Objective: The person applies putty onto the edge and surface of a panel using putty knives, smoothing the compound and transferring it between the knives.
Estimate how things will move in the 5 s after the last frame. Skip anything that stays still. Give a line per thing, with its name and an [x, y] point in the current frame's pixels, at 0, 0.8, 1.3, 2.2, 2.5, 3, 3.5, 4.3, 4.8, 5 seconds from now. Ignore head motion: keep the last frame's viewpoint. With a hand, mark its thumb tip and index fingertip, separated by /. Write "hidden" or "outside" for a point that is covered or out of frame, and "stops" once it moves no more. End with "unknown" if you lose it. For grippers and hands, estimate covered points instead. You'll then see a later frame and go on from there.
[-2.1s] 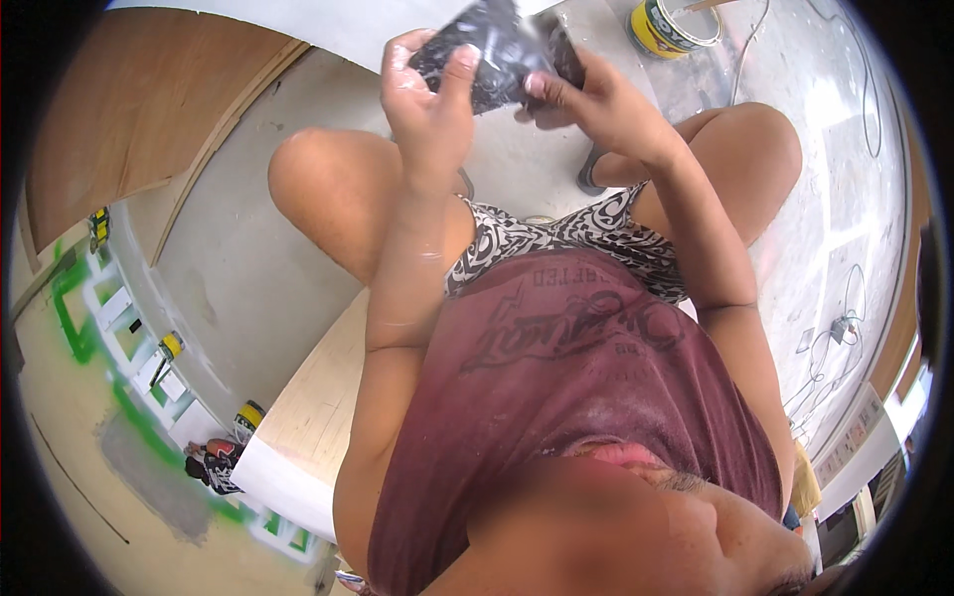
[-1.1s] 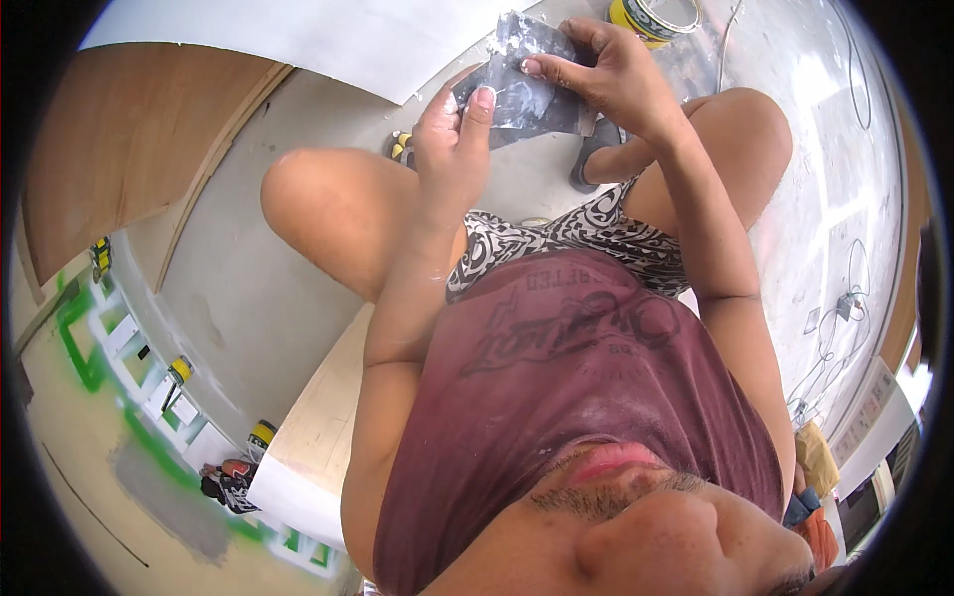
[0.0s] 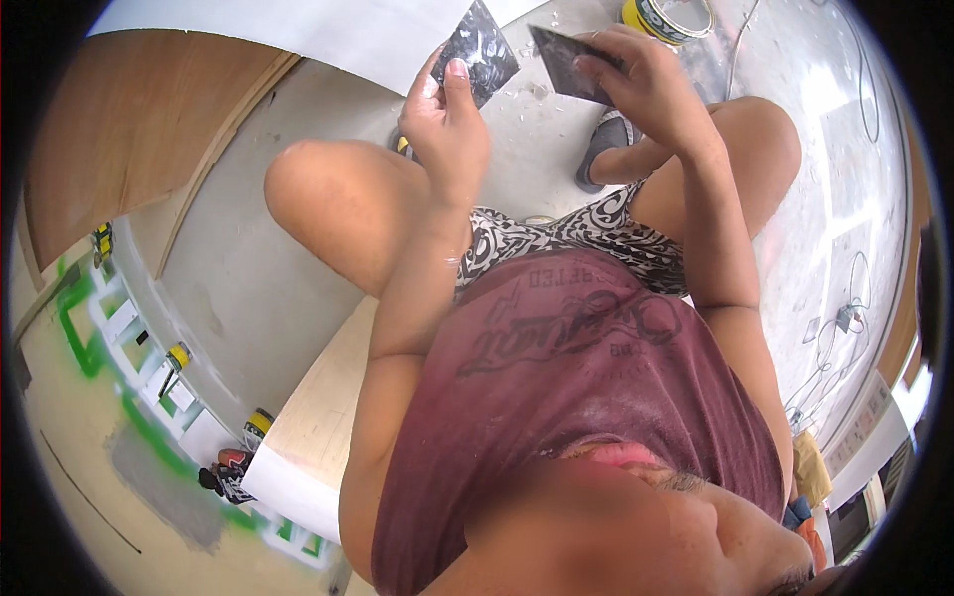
wide metal putty knife: [475, 55] [474, 56] [383, 70] [423, 73] [430, 66] [434, 66] [485, 60] outside outside outside
dark metal putty knife: [574, 66] [572, 75] [724, 34] [672, 14] [675, 15] [682, 17] [731, 10] [798, 8] [802, 10] [804, 0]
left hand: [458, 66]/[456, 49] [458, 66]/[451, 41] [339, 88]/[352, 78] [378, 73]/[382, 73] [385, 68]/[388, 67] [390, 67]/[396, 67] [449, 54]/[449, 47] outside outside outside
right hand: [588, 63]/[579, 42] [579, 64]/[577, 53] [744, 13]/[731, 2] [682, 22]/[680, 20] [673, 27]/[669, 25] [690, 17]/[683, 14] [747, 17]/[739, 6] [807, 16]/[800, 1] [803, 28]/[805, 6] [812, 26]/[812, 2]

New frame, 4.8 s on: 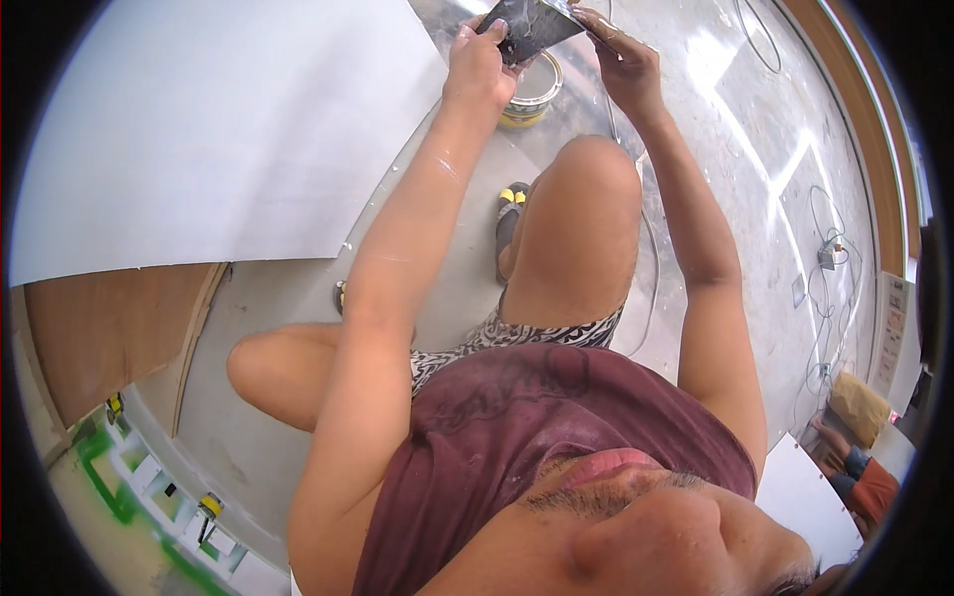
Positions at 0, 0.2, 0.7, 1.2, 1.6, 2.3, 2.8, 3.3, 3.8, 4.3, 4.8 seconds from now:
wide metal putty knife: [529, 27] [524, 24] [467, 32] [370, 90] [324, 142] [190, 252] [185, 289] stops
dark metal putty knife: [583, 21] [577, 9] outside [474, 36] [396, 110] [413, 147] [417, 156] [407, 152] [343, 156] [410, 168] [386, 163]
left hand: [500, 24]/[497, 15] [490, 23]/[479, 10] [437, 42]/[432, 28] [339, 105]/[339, 89] [299, 156]/[305, 136] [172, 280]/[175, 262] [172, 309]/[176, 300] stops
right hand: [596, 39]/[581, 15] [600, 30]/[581, 6] [579, 21]/[578, 17] [487, 49]/[486, 30] [391, 103]/[387, 80] [411, 91]/[401, 82] [422, 155]/[425, 151] [406, 142]/[413, 136] [357, 165]/[353, 146] [415, 164]/[420, 161] [385, 153]/[388, 145]

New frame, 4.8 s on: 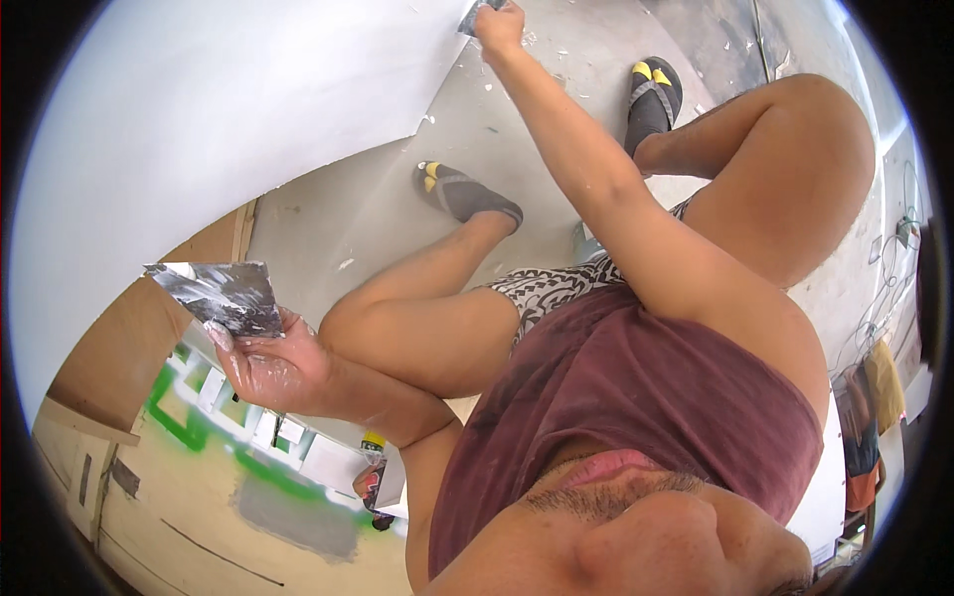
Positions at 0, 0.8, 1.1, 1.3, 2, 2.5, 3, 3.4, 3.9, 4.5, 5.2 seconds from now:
dark metal putty knife: [477, 16] [503, 45] [488, 47] [483, 46] [350, 98] [493, 36] [474, 39] [488, 38] [493, 32] [498, 25] [285, 139]
left hand: [206, 333]/[208, 311] [208, 343]/[207, 318] [209, 338]/[210, 315] [209, 339]/[212, 317] [212, 345]/[209, 324] [209, 341]/[211, 322] [212, 335]/[210, 312] [210, 336]/[212, 314] [214, 352]/[210, 326] [214, 344]/[210, 321] [214, 344]/[208, 321]
right hand: [476, 4]/outside [506, 40]/[515, 33] [491, 40]/[500, 35] [482, 37]/[488, 31] [377, 108]/[363, 76] [498, 31]/[503, 24] [476, 29]/[477, 19] [487, 31]/[494, 21] [345, 53]/[348, 21] [501, 19]/[505, 12] [306, 156]/[279, 127]

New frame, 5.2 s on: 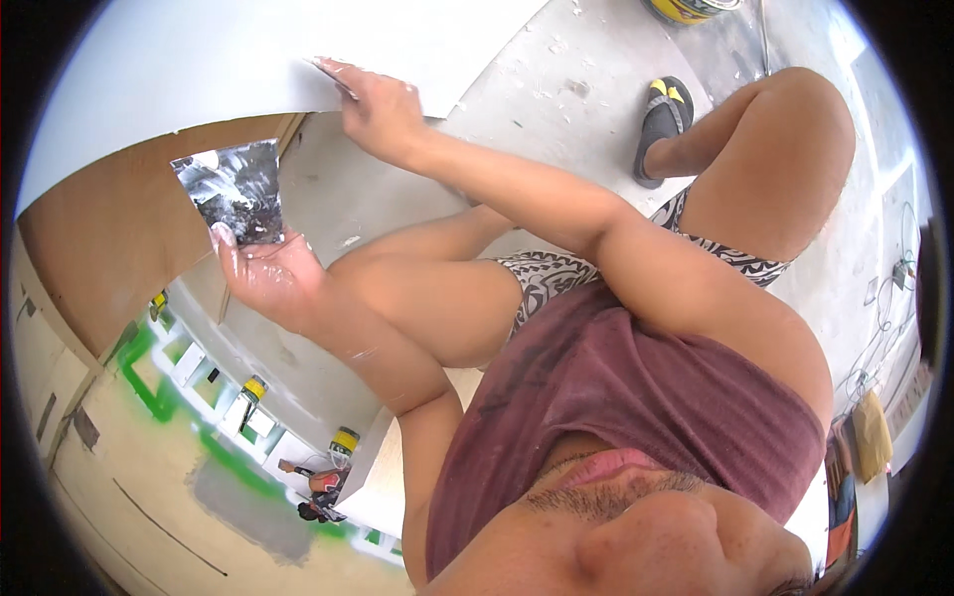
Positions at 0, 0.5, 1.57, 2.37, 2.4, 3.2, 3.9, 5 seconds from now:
wide metal putty knife: [234, 189] [291, 135] [326, 144] [310, 162] [310, 165] [291, 177] [282, 179] [274, 193]
dark metal putty knife: [334, 74] [343, 72] [493, 17] outside outside [470, 24] [518, 45] [503, 50]
left hand: [214, 238]/[214, 219] [262, 174]/[264, 146] [285, 168]/[284, 151] [271, 193]/[270, 172] [270, 195]/[269, 174] [253, 215]/[249, 193] [247, 218]/[244, 203] [248, 235]/[245, 213]
right hand: [349, 94]/[332, 63] [325, 75]/[312, 54] [497, 10]/[500, 4] [329, 8]/outside outside outside [521, 38]/[521, 37] [501, 46]/[504, 34]

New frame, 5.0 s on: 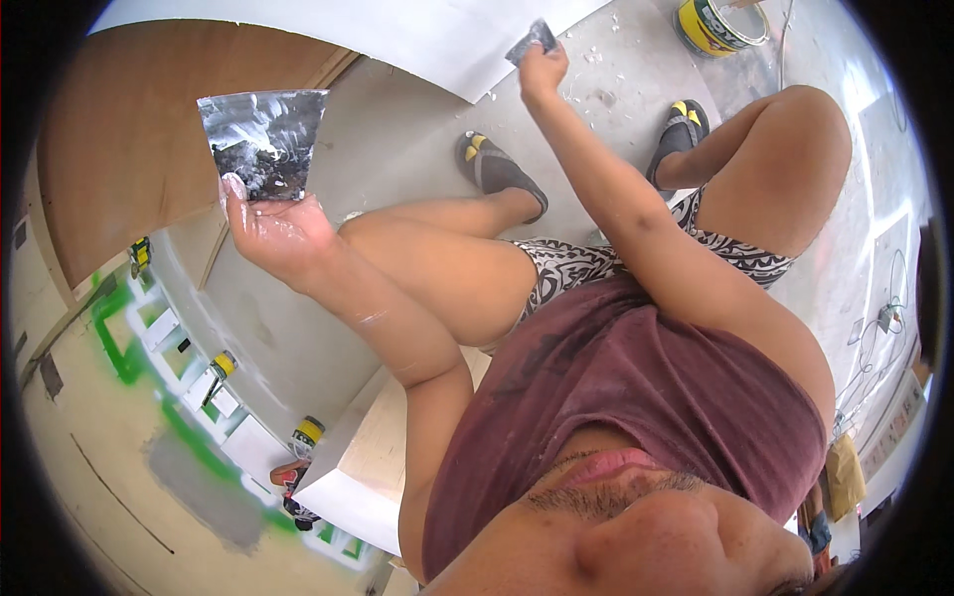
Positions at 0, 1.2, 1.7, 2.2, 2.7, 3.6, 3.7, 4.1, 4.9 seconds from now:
wide metal putty knife: [262, 142] [289, 114] [326, 63] [370, 54] [315, 65] [292, 92] [294, 92] [275, 76] [380, 56]
dark metal putty knife: [531, 43] [332, 44] [416, 26] outside outside outside outside outside hidden
left hand: [225, 183]/[228, 160] [255, 142]/[259, 120] [286, 91]/[285, 68] [307, 68]/[314, 49] [253, 97]/[264, 73] [239, 129]/[246, 101] [245, 124]/[254, 99] [246, 105]/[250, 77] [317, 63]/[327, 45]
right hand: [529, 38]/[534, 27] [346, 41]/[328, 23] [418, 11]/outside outside outside [345, 11]/outside outside outside outside

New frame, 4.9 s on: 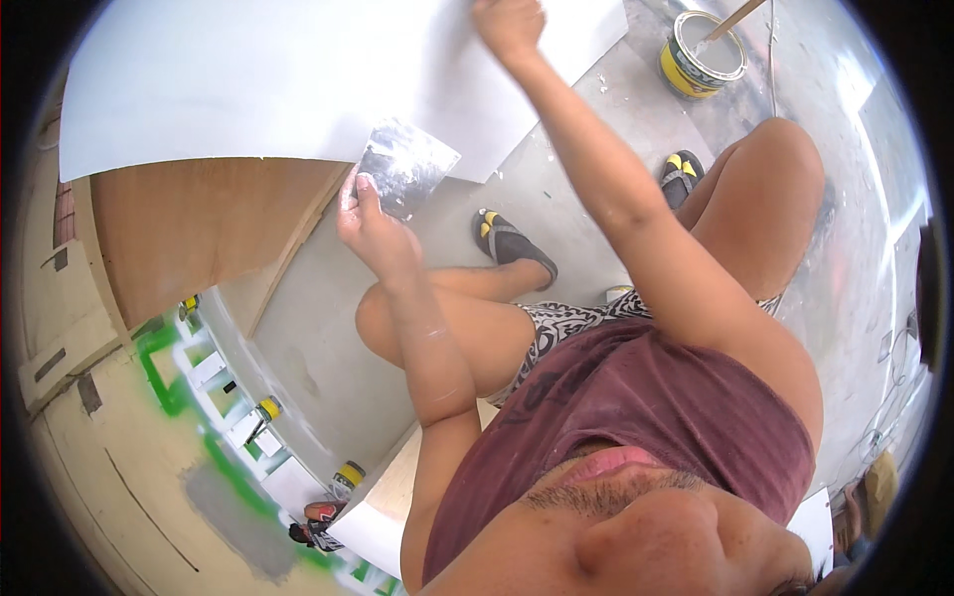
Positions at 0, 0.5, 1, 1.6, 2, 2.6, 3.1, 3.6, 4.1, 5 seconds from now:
wide metal putty knife: [402, 168] [378, 171] [363, 152] [433, 122] [438, 125] [433, 123] [411, 144] [406, 130] [466, 70] [565, 67]
dark metal putty knife: hidden hidden [410, 80] [483, 66] [589, 25] [537, 2] outside outside [549, 84] [646, 82]
left hand: [360, 176]/[365, 159] [338, 192]/[342, 174] [332, 175]/[332, 163] [418, 120]/[398, 119] [414, 123]/[400, 123] [404, 122]/[396, 119] [380, 145]/[373, 141] [375, 139]/[382, 126] [434, 72]/[431, 57] [540, 59]/[548, 38]
right hand: outside outside [420, 97]/[398, 73] [492, 63]/[481, 51] [605, 9]/[600, 3] [607, 18]/[607, 13] [475, 8]/outside [496, 6]/outside [546, 87]/[515, 49] [644, 116]/[624, 59]

